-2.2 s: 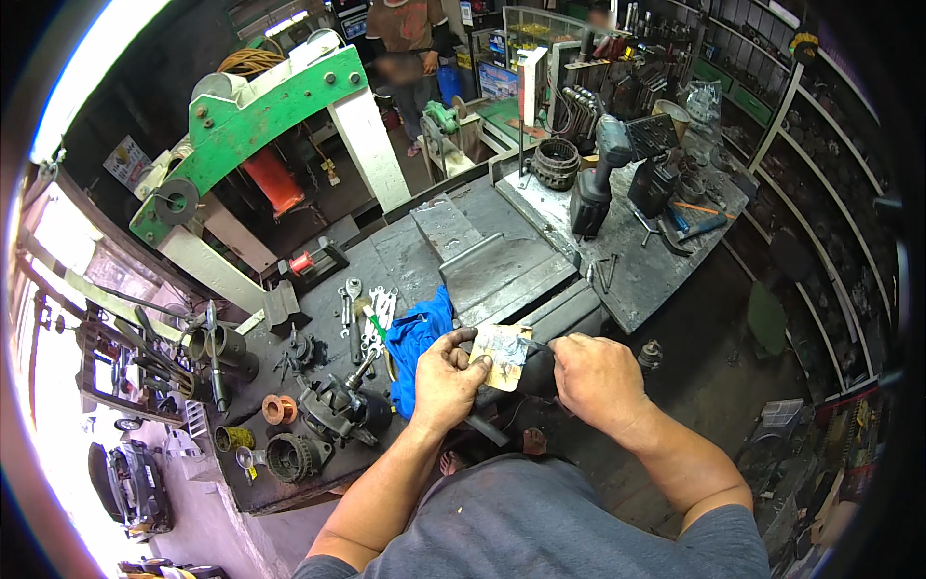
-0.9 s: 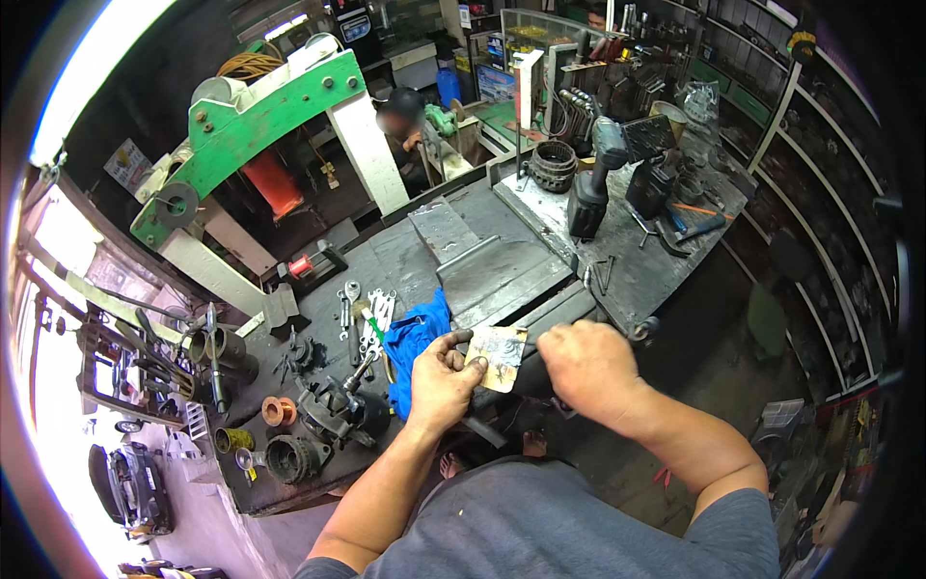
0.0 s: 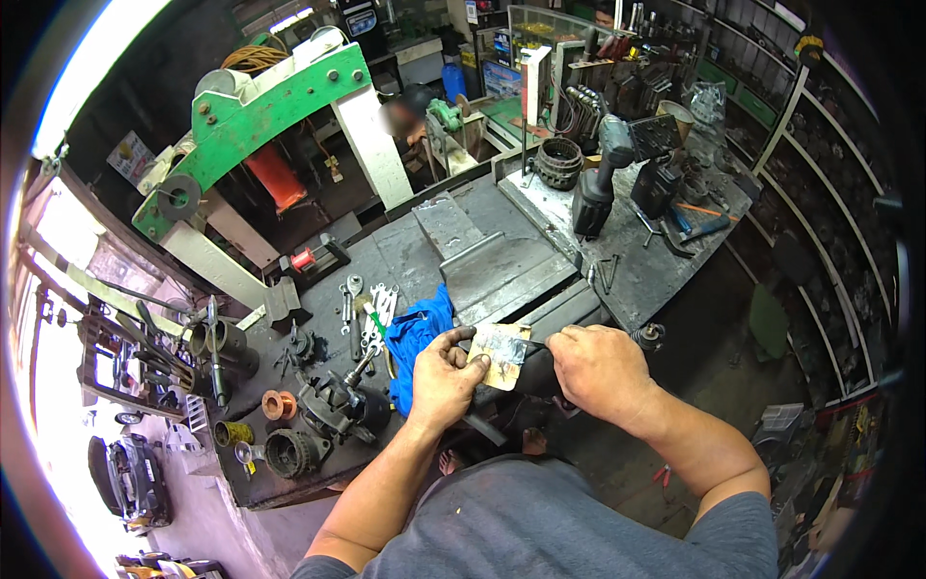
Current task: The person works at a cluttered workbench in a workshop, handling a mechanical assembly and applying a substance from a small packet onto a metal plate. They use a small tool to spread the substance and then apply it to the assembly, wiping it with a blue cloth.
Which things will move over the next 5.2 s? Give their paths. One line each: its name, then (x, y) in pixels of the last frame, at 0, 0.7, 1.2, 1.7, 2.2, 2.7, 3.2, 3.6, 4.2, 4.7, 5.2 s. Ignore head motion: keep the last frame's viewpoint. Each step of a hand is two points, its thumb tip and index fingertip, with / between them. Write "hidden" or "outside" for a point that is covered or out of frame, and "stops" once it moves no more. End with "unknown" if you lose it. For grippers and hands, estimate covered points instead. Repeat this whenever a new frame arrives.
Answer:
thin metal spreading blade: (535, 343) (533, 350) (533, 354) (533, 349) (536, 348) (539, 364) (535, 346) (537, 338) (531, 356) (534, 352) (538, 360)

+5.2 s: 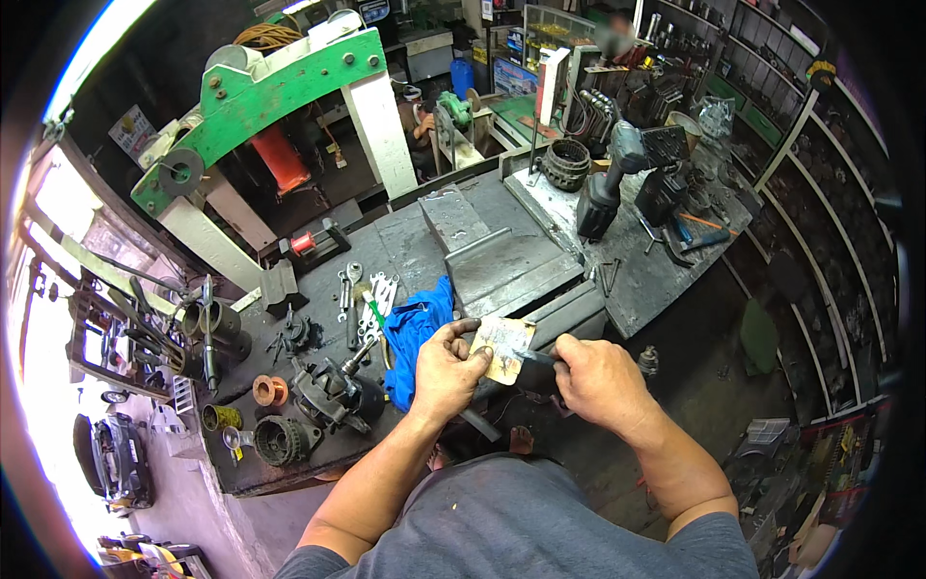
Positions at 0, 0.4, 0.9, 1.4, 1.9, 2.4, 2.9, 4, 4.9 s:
small yellowish card with gray paste: (502, 349) (496, 345) (498, 350) (499, 349) (499, 357) (498, 359) (498, 361) (483, 366) (279, 458)
thin metal spreading blade: (541, 358) (531, 348) (529, 353) (544, 355) (545, 348) (531, 353) (530, 361) (544, 375) (373, 387)
left hand: (489, 351)/(476, 326) (482, 345)/(472, 328) (484, 362)/(487, 365) (484, 363)/(484, 363) (488, 360)/(491, 365) (489, 362)/(490, 369) (490, 360)/(490, 369) (472, 374)/(476, 377) (278, 474)/(250, 454)
right hand: (562, 366)/(564, 355) (551, 360)/(554, 362) (543, 373)/(544, 362) (565, 381)/(565, 370) (568, 362)/(568, 360) (557, 365)/(560, 365) (554, 374)/(559, 374) (551, 381)/(537, 383) (387, 404)/(369, 381)

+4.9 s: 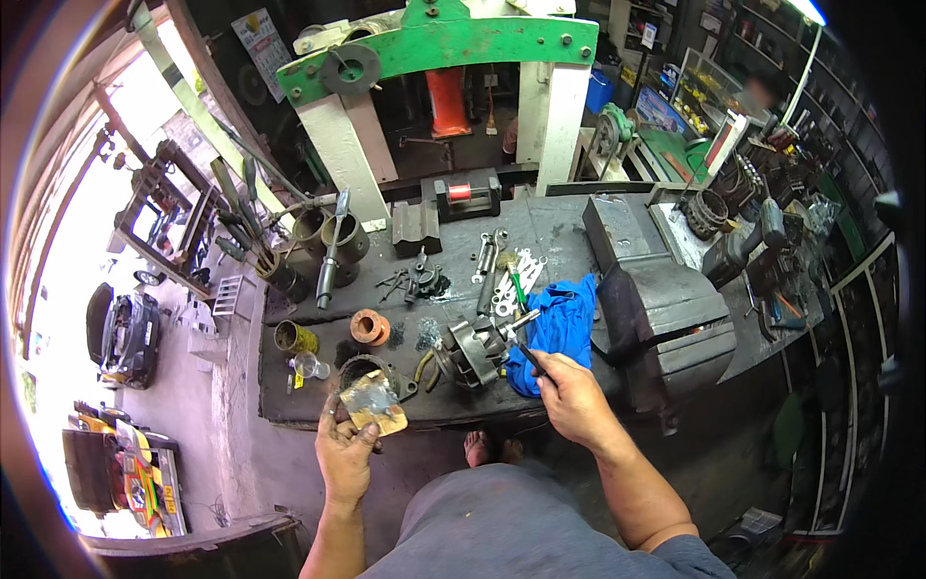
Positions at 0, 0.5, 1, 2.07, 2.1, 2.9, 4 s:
small yellowish card with gray paste: (373, 404) (319, 396) (409, 322) (413, 332) stops
thin metal spreading blade: (531, 359) (512, 342) (520, 351) (512, 345) (511, 344) stops
left hand: (375, 423)/(339, 391) (322, 418)/(294, 396) (399, 335)/(387, 317) (458, 390)/(446, 367) stops
right hand: (541, 380)/(529, 352) (525, 370)/(517, 345) (527, 377)/(526, 352) (520, 375)/(518, 347) (520, 374)/(517, 346) (519, 375)/(513, 345) (537, 364)/(529, 345)

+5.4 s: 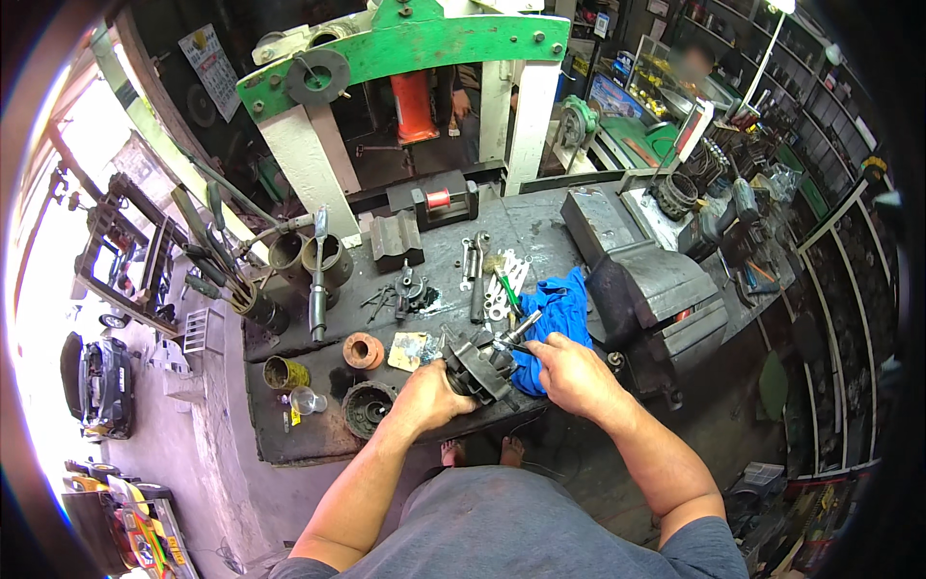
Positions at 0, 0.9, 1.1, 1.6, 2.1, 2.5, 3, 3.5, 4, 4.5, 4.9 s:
thin metal spreading blade: (515, 346) (519, 352) (536, 336) (551, 308) (536, 310) (541, 362) (539, 392) (533, 388) (510, 370) (504, 371) (512, 376)
left hand: (478, 403)/(457, 378) (471, 403)/(451, 378) (472, 402)/(449, 377) (467, 408)/(444, 378) (485, 399)/(467, 349) (483, 399)/(467, 356) stops
right hand: (544, 367)/(531, 347) (542, 375)/(529, 350) (551, 365)/(549, 335) (527, 321)/(524, 325) (512, 317)/(509, 316) (543, 388)/(533, 368) (536, 409)/(515, 399) (536, 402)/(520, 391) (529, 385)/(528, 374) (527, 391)/(526, 382) (532, 394)/(531, 381)

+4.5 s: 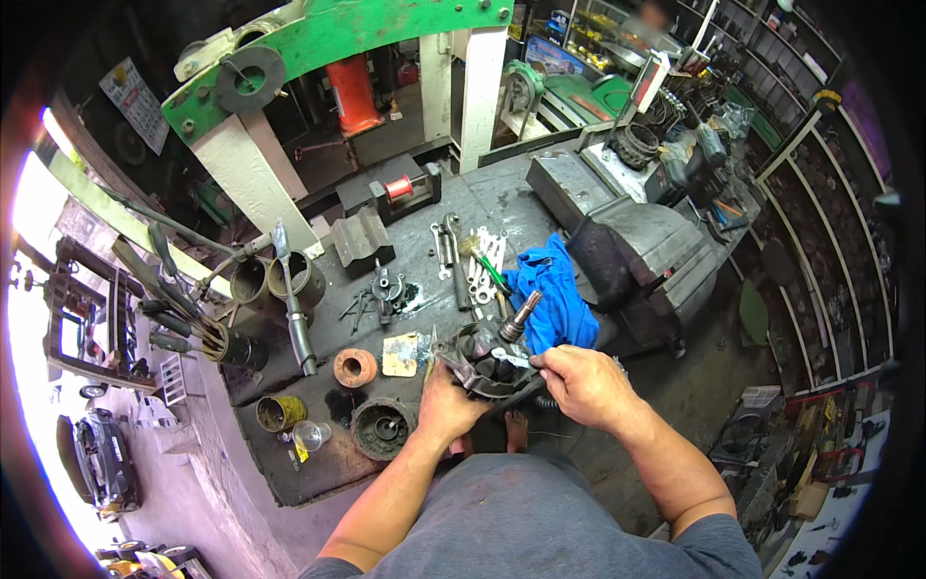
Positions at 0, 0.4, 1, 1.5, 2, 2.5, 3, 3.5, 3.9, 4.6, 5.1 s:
thin metal spreading blade: (521, 360) (530, 364) (543, 365) (545, 354) (624, 312) (693, 280) (750, 90) (593, 190) (616, 207) stops
blue cloth: (550, 300) (550, 300) (550, 300) (550, 300) (550, 300) (550, 300) (550, 300) (544, 303) (600, 282) (675, 299) (672, 294)
left hand: (497, 398)/(462, 354) (500, 396)/(462, 350) (491, 399)/(464, 352) (482, 397)/(448, 346) (494, 402)/(458, 349) (466, 431)/(404, 396) (491, 427)/(426, 403) (590, 342)/(558, 313) (631, 296)/(618, 289) (703, 329)/(679, 273) (713, 376)/(666, 303)
right hand: (544, 374)/(540, 365) (550, 375)/(544, 363) (551, 375)/(546, 357) (565, 368)/(554, 350) (643, 335)/(629, 318) (723, 268)/(700, 260) (750, 111)/(741, 91) (604, 196)/(594, 187) (639, 296)/(635, 240) (686, 323)/(663, 284) (686, 287)/(672, 280)

